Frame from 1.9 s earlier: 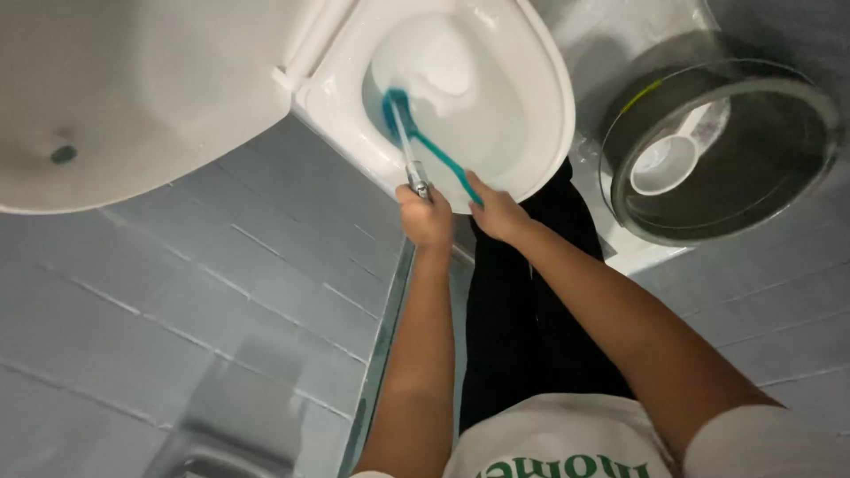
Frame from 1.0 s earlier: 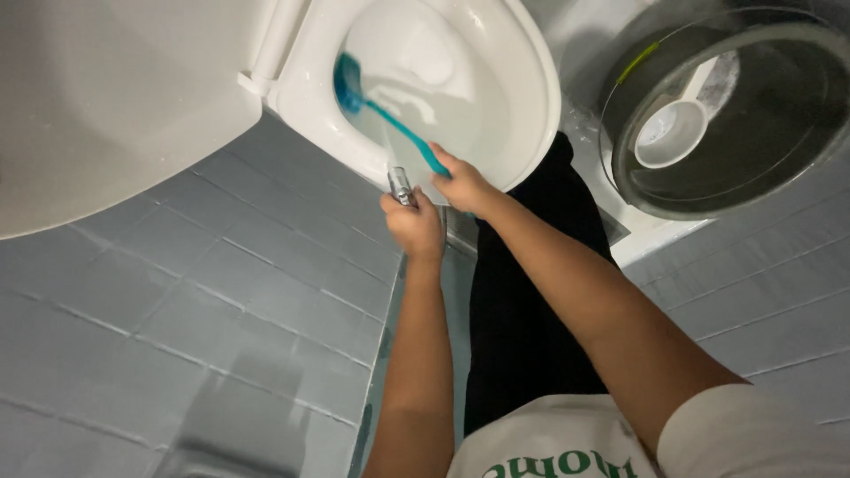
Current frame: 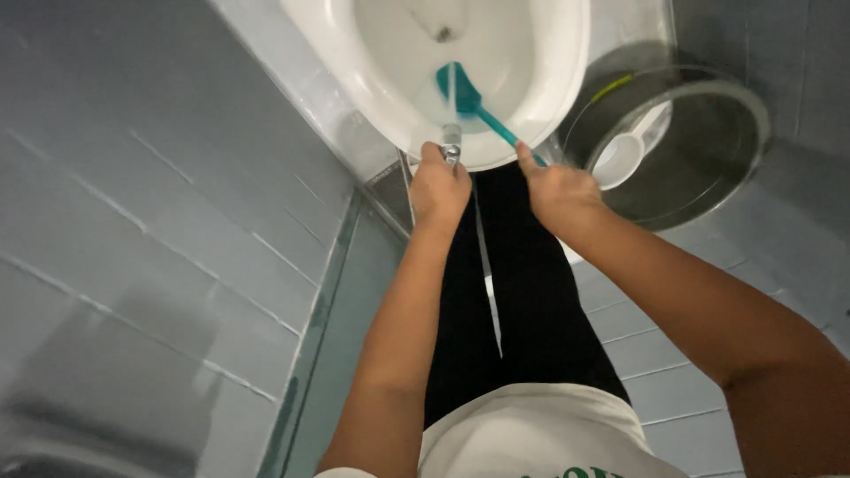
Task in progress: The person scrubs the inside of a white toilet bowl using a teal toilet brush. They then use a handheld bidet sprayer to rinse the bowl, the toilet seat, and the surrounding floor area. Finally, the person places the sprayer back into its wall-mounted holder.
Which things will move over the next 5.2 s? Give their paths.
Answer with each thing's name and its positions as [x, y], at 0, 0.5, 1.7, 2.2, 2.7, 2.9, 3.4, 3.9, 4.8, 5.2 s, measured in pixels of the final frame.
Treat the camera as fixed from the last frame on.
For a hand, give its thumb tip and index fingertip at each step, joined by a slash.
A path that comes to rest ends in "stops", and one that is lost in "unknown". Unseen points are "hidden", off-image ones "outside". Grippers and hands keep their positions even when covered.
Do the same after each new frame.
teal toilet brush: [494, 123] [498, 25] [475, 66] [446, 103] [467, 100] [473, 87] [483, 106] [495, 113] [511, 129] [490, 142]
chrome handheld bidet sprayer: [452, 150] [429, 146] [401, 167] [391, 184] [415, 178] [419, 185] [411, 171] [415, 153] [419, 174] [425, 192]
left hand: [455, 167]/[441, 161] [436, 162]/[422, 156] [409, 177]/[398, 172] [401, 189]/[388, 187] [424, 183]/[409, 177] [426, 190]/[412, 182] [419, 179]/[406, 178] [422, 166]/[410, 164] [433, 181]/[421, 180] [432, 198]/[421, 198]
right hand: [547, 184]/[521, 151] [544, 62]/[507, 5] [528, 106]/[517, 64] [495, 165]/[500, 124] [498, 145]/[497, 111] [495, 129]/[506, 101] [519, 150]/[511, 135] [535, 160]/[524, 145] [520, 213]/[529, 179] [492, 210]/[501, 178]

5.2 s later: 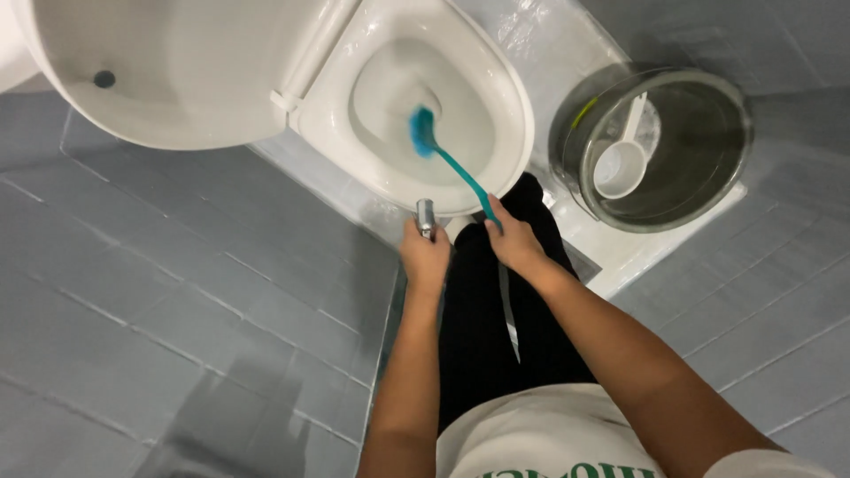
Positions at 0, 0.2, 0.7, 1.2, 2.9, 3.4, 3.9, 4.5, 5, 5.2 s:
teal toilet brush: [457, 169] [455, 165] [463, 141] [511, 27] hidden hidden outside stops
chrome handheld bidet sprayer: [426, 223] [428, 224] [432, 192] [445, 85] hidden outside [298, 129] [409, 190] [454, 200] [443, 172]
left hand: [434, 226]/[425, 229] [436, 226]/[426, 229] [441, 193]/[431, 197] [459, 83]/[444, 96] unknown
right hand: [488, 224]/[490, 198] [485, 221]/[488, 197] [499, 219]/[500, 189] [534, 71]/[512, 85] unknown

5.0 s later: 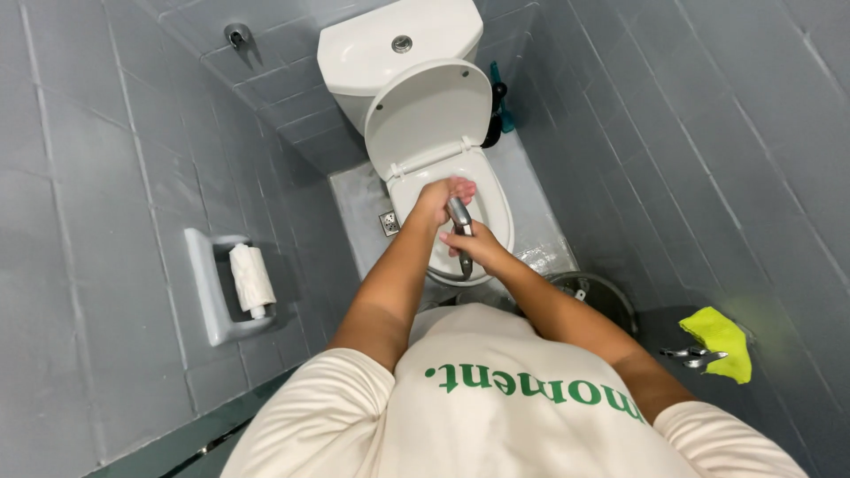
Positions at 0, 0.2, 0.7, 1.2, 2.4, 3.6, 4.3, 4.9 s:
chrome handheld bidet sprayer: [462, 228] [462, 220] [459, 222] [466, 208] [451, 207] [457, 191] [445, 203] [471, 209]
left hand: [451, 175]/[460, 178] [443, 161]/[453, 165] [444, 159]/[453, 158] [444, 176]/[454, 180] [453, 225]/[453, 214] [407, 180]/[417, 194] [392, 215]/[396, 217] [402, 232]/[407, 231]
right hand: [438, 239]/[450, 239] [446, 235]/[454, 234] [446, 238]/[450, 238] [447, 208]/[453, 216] [454, 143]/[458, 163] [437, 190]/[446, 195] [434, 203]/[442, 211] [457, 208]/[464, 219]

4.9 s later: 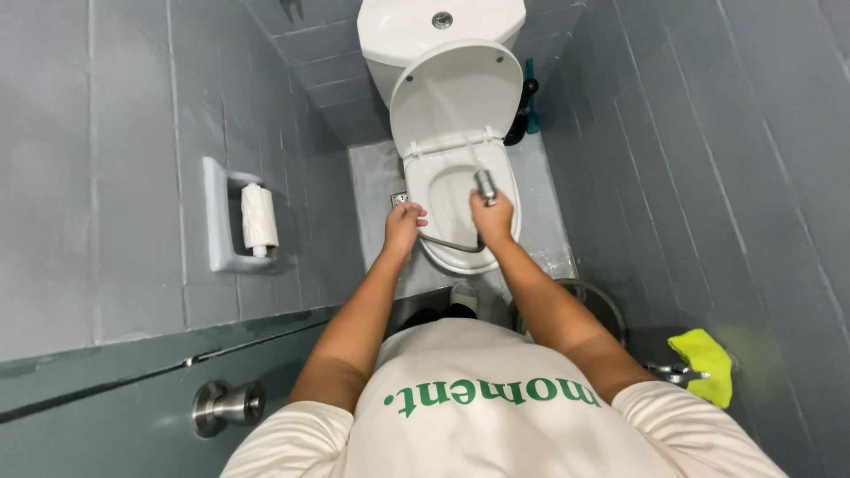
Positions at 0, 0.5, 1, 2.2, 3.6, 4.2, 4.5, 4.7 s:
chrome handheld bidet sprayer: [487, 195] [490, 233] [478, 269] [466, 287] [497, 280] [455, 273] [441, 274] [441, 282]
left hand: [416, 208]/[420, 208] [408, 235]/[414, 234] [413, 263]/[416, 255] [413, 295]/[417, 290] [411, 295]/[416, 291] [400, 293]/[404, 289] stops
right hand: [474, 192]/[479, 204] [475, 227]/[480, 239] [461, 261]/[470, 271] [450, 290]/[457, 293] [483, 281]/[484, 288] [444, 277]/[446, 284] [431, 269]/[431, 276] [432, 271]/[430, 278]

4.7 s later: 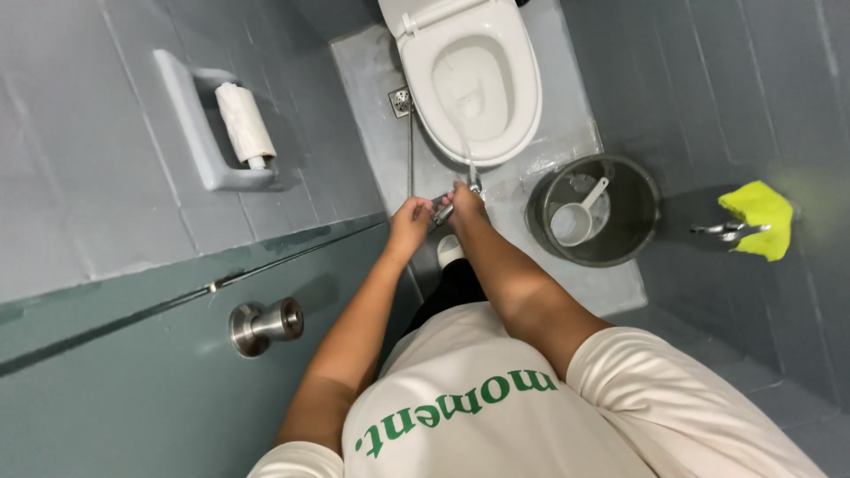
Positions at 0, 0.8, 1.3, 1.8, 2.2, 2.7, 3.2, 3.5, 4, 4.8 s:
chrome handheld bidet sprayer: [469, 193] [522, 153] [514, 133] [509, 106] [506, 102] [510, 98] [514, 76] [504, 53] [490, 45] [516, 134]
white toilet lid: [432, 9] [432, 9] [432, 9] [432, 9] [432, 9] [432, 9] [432, 9] outside [486, 10] [475, 69]
left hand: [427, 205]/[430, 205] [463, 176]/[466, 180] [460, 137]/[465, 139] [457, 126]/[462, 126] [465, 98]/[471, 94] [477, 81]/[481, 77] outside outside [455, 25]/outside [461, 156]/[475, 147]
right hand: [458, 182]/[456, 189] [511, 146]/[508, 157] [502, 128]/[502, 138] [497, 103]/[497, 115] [494, 99]/[493, 111] [497, 92]/[498, 104] [494, 72]/[501, 83] [485, 51]/[490, 59] [467, 44]/[476, 52] [494, 132]/[502, 140]

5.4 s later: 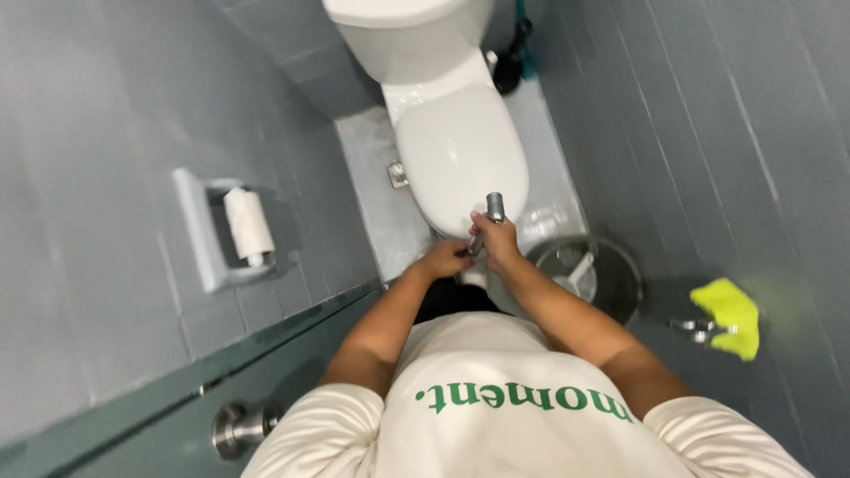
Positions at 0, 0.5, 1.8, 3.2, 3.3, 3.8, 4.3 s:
chrome handheld bidet sprayer: [493, 215] [489, 200] [445, 249] [450, 230] [451, 228] [426, 227] [449, 241]
left hand: [476, 261]/[471, 257] [476, 249]/[468, 253] [448, 302]/[448, 297] [452, 284]/[451, 269] [453, 281]/[453, 267] [426, 286]/[428, 273] [423, 265]/[422, 248]
right hand: [471, 210]/[479, 219] [477, 186]/[477, 203] [430, 248]/[436, 257] [431, 228]/[441, 241] [430, 226]/[441, 240] [406, 225]/[417, 238] [428, 238]/[443, 247]

